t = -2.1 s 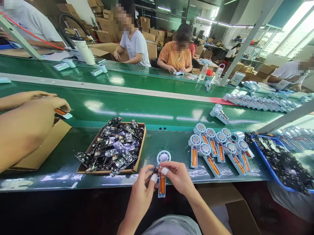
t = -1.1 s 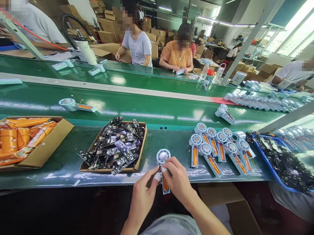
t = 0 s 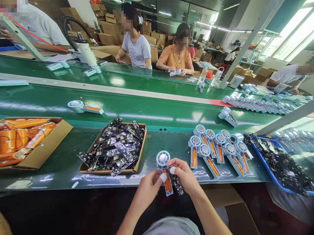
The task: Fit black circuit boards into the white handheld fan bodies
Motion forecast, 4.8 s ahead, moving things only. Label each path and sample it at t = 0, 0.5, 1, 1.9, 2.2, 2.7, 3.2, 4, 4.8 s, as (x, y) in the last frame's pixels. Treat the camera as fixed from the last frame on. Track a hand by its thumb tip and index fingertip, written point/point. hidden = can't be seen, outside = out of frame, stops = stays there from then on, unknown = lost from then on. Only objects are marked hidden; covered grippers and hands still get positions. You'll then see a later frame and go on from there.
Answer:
white handheld fan body: (165, 170) (165, 167) (162, 165) (171, 167) (168, 166) (166, 159) (168, 151) (159, 145) (159, 145)
black circuit board: (177, 183) (182, 180) (174, 165) (178, 173) (178, 177) (170, 164) (170, 155) (159, 152) (159, 152)
white handheld fan body: (194, 150) (194, 150) (194, 150) (194, 150) (194, 150) (194, 150) (194, 150) (195, 150) (182, 165)
black circuit board: hidden hidden hidden hidden hidden hidden hidden (126, 139) (166, 172)
left hand: (166, 173)/(165, 174) (169, 170)/(167, 162) (165, 164)/(162, 161) (172, 171)/(170, 164) (166, 167)/(167, 163) (167, 164)/(165, 158) (150, 162)/(154, 164) (133, 143)/(123, 135) (175, 169)/(170, 179)
right hand: (171, 172)/(168, 168) (173, 166)/(176, 162) (180, 167)/(174, 166) (175, 171)/(178, 186) (174, 182)/(173, 168) (174, 180)/(169, 160) (174, 163)/(172, 149) (197, 157)/(192, 154) (187, 167)/(181, 170)

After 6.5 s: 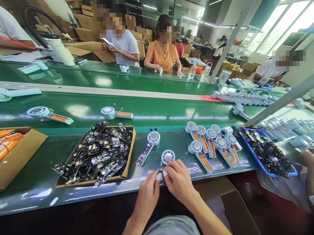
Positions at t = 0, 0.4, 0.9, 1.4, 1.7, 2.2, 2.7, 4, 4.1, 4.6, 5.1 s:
black circuit board: (160, 172) (161, 173) (155, 176) (154, 173) (157, 171) (156, 173) (157, 174) (152, 178) (152, 179) (158, 174) (159, 170)
left hand: (158, 176)/(163, 178) (156, 177)/(161, 180) (154, 178)/(157, 168) (153, 178)/(158, 177) (159, 174)/(162, 174) (158, 174)/(162, 177) (154, 179)/(161, 170) (154, 178)/(157, 168) (154, 178)/(159, 171) (155, 181)/(161, 172) (157, 184)/(161, 171)
right hand: (168, 171)/(163, 174) (169, 170)/(161, 169) (176, 165)/(173, 156) (168, 171)/(162, 170) (168, 172)/(159, 174) (166, 173)/(158, 175) (166, 169)/(163, 173) (165, 172)/(160, 173) (165, 172)/(159, 173) (165, 172)/(161, 175) (164, 171)/(161, 177)

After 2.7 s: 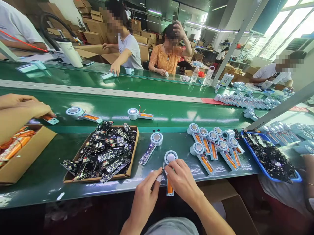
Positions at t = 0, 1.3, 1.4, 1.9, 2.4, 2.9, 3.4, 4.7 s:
white handheld fan body: (170, 169) (169, 170) (169, 170) (169, 170) (168, 166) (169, 170) (169, 168) (164, 173)
black circuit board: (159, 174) (155, 177) (155, 179) (160, 174) (161, 170) (160, 172) (172, 188) (176, 185)
left hand: (157, 178)/(163, 170) (156, 177)/(160, 168) (157, 178)/(161, 171) (157, 180)/(163, 172) (159, 184)/(164, 171) (156, 178)/(164, 170) (159, 177)/(167, 167) (167, 176)/(168, 167)
right hand: (168, 169)/(165, 173) (167, 172)/(162, 173) (167, 172)/(162, 173) (167, 172)/(163, 175) (166, 171)/(163, 177) (166, 170)/(161, 171) (166, 171)/(164, 171) (176, 169)/(174, 171)

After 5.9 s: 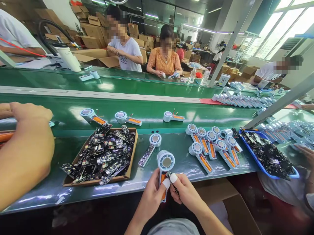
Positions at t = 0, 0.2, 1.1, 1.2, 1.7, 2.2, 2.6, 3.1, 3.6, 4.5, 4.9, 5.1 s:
white handheld fan body: (151, 148) (151, 148) (151, 148) (152, 146) (155, 146) (158, 124) (157, 110) (166, 110) stops
black circuit board: (146, 155) (146, 155) (146, 155) (150, 149) (159, 153) (161, 131) (159, 113) (169, 114) stops
white handheld fan body: (165, 172) (162, 170) (171, 158) (173, 153) (171, 140) (167, 123) (163, 108) (173, 109) stops
black circuit board: (173, 183) (172, 181) (173, 166) (176, 158) (172, 144) (168, 127) (171, 121) (176, 113) stops
white handheld fan body: (127, 119) (127, 119) (127, 119) (127, 119) (127, 119) (127, 119) (127, 119) (128, 102) (143, 108) (172, 143) stops
white handheld fan body: (93, 116) (93, 116) (93, 116) (93, 116) (93, 116) (93, 116) (93, 116) (93, 116) (127, 102) (166, 156) (162, 154) (161, 154)
black circuit board: hidden hidden hidden hidden hidden hidden hidden hidden hidden (123, 122) (140, 157) (151, 181)
left hand: (168, 178)/(166, 168) (161, 174)/(161, 167) (163, 165)/(166, 164) (155, 160)/(156, 156) (156, 151)/(160, 151) (153, 159)/(159, 156) (152, 158)/(159, 157) (150, 157)/(156, 154) (150, 157)/(156, 154) (119, 116)/(118, 119) unknown
right hand: (169, 173)/(173, 191) (167, 184)/(168, 177) (177, 176)/(172, 158) (179, 170)/(171, 156) (167, 153)/(167, 151) (161, 133)/(166, 131) (159, 115)/(164, 113) (135, 115)/(137, 111) (144, 116)/(148, 113) (179, 173)/(172, 164) (172, 168)/(166, 166) (167, 164)/(162, 161)

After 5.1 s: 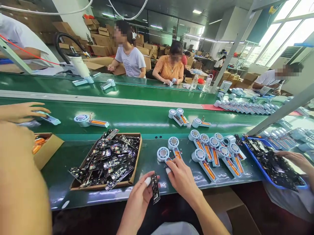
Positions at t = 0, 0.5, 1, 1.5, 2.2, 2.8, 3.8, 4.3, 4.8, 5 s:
white handheld fan body: (167, 160) (165, 160) (165, 166) (165, 166) (166, 172) (164, 170) (165, 174) stops
black circuit board: (155, 187) (146, 181) (149, 181) (152, 180) (155, 180) (155, 181) (156, 181) (151, 182) (155, 178) (153, 180)
left hand: (152, 178)/(152, 173) (157, 179)/(156, 181) unknown
right hand: (170, 170)/(165, 167) (169, 165)/(165, 166) (169, 166)/(167, 166) (169, 169)/(164, 171) (167, 176)/(163, 175) (164, 179)/(161, 183) (163, 178)/(157, 179) (176, 175)/(172, 167) (160, 178)/(156, 180) (163, 179)/(157, 179)

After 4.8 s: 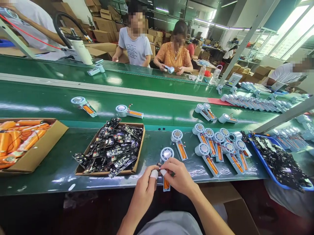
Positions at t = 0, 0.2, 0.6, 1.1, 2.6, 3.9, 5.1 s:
black circuit board: (158, 169) (156, 171) (154, 174) (149, 175) (155, 176) (153, 176) (176, 186)
left hand: (156, 172)/(161, 170) (161, 170)/(162, 174) (156, 173)/(159, 166) (155, 171)/(160, 167) (158, 174)/(160, 167) (158, 172)/(161, 166) (170, 172)/(167, 169)
right hand: (163, 170)/(158, 171) (165, 171)/(159, 171) (165, 167)/(161, 169) (165, 165)/(158, 166) (166, 166)/(160, 168) (167, 168)/(163, 169) (166, 171)/(169, 172)

